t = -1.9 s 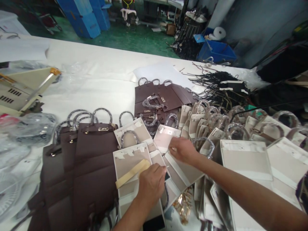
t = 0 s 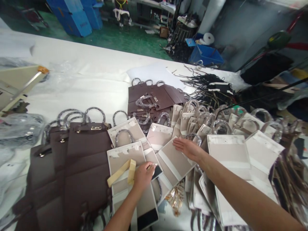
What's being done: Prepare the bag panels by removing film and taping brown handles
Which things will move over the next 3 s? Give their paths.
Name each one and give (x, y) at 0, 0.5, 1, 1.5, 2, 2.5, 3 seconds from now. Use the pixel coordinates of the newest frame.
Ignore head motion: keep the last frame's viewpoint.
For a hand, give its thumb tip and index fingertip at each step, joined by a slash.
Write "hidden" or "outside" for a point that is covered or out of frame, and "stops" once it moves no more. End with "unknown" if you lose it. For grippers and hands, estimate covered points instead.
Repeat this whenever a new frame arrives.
yellow tape backing strip: (123, 171) (123, 184) (123, 188) (123, 180) (123, 176) (123, 176) (122, 174)
left hand: (154, 165)/(154, 167) (159, 180)/(162, 178) (162, 188)/(158, 170) (157, 174)/(159, 178) (149, 170)/(151, 174) (149, 168)/(150, 173) (151, 166)/(151, 170)
right hand: (178, 139)/(174, 140) (190, 160)/(189, 163) (163, 188)/(160, 184) (163, 168)/(162, 170) (151, 128)/(152, 129) (152, 129)/(155, 128) (160, 118)/(158, 122)

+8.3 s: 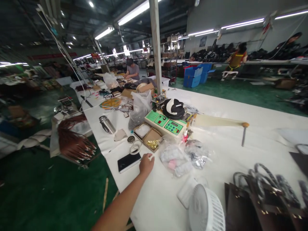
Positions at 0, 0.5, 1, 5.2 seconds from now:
white tape roll: (135, 148) (137, 143) outside hidden
left hand: (153, 157)/(152, 156) (140, 147)/(140, 146) outside unknown

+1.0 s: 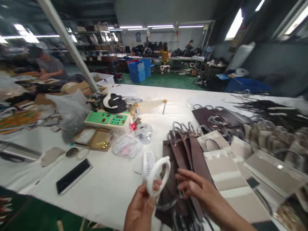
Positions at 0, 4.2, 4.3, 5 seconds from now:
white tape roll: (158, 176) hidden (299, 230) outside

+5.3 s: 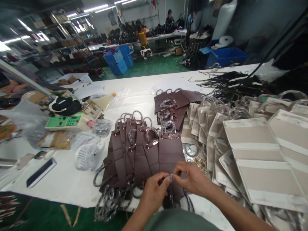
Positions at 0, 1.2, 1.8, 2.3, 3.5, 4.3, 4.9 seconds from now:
white tape roll: (168, 182) (167, 163) (166, 164) (165, 165) (160, 170) (154, 156) (149, 149)
left hand: (169, 177)/(173, 180) (169, 155)/(170, 158) (169, 155)/(169, 158) (167, 156)/(168, 160) (162, 169)/(165, 169) (155, 147)/(155, 150) (145, 144)/(145, 145)
right hand: (176, 176)/(177, 180) (171, 133)/(171, 137) (169, 133)/(171, 137) (168, 137)/(170, 137) (167, 167)/(168, 168) (159, 143)/(161, 145) (156, 141)/(156, 142)

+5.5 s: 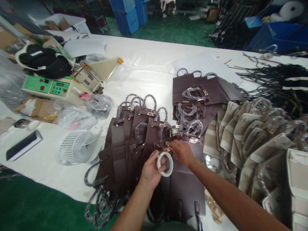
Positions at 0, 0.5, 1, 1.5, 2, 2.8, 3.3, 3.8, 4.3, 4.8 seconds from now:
white tape roll: (165, 164) (165, 180) (165, 169) (165, 164) (165, 167) (181, 210) (185, 230) (172, 200) (157, 159) (155, 140)
left hand: (159, 153)/(159, 154) (164, 166)/(164, 164) (169, 168)/(170, 170) (165, 169)/(168, 170) (166, 172)/(169, 173) (186, 207)/(188, 202) (191, 229)/(190, 207) (177, 200)/(181, 203) (163, 146)/(165, 150) (160, 130)/(160, 133)
right hand: (170, 147)/(169, 147) (172, 149)/(169, 144) (174, 157)/(169, 152) (168, 148)/(167, 148) (167, 146)/(165, 147) (189, 212)/(183, 201) (197, 230)/(194, 226) (184, 195)/(182, 197) (175, 152)/(176, 156) (167, 120)/(168, 124)

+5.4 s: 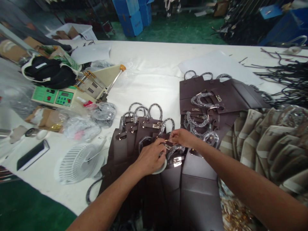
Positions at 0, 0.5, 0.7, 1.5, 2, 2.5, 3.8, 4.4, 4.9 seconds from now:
white tape roll: (159, 164) (157, 164) (157, 166) (168, 204) outside (165, 230) (156, 149) (152, 145) (150, 187)
left hand: (163, 154)/(166, 155) (162, 154)/(165, 155) (161, 155)/(164, 155) (168, 196)/(175, 190) outside/(176, 210) (167, 205)/(161, 170) (150, 132)/(150, 129) (144, 130)/(145, 126) (147, 164)/(148, 151)
right hand: (171, 141)/(172, 142) (169, 141)/(171, 142) (169, 143)/(169, 145) (171, 200)/(171, 189) (183, 230)/(182, 222) (172, 206)/(175, 214) (155, 125)/(155, 128) (155, 124)/(157, 124) (157, 126)/(158, 128)

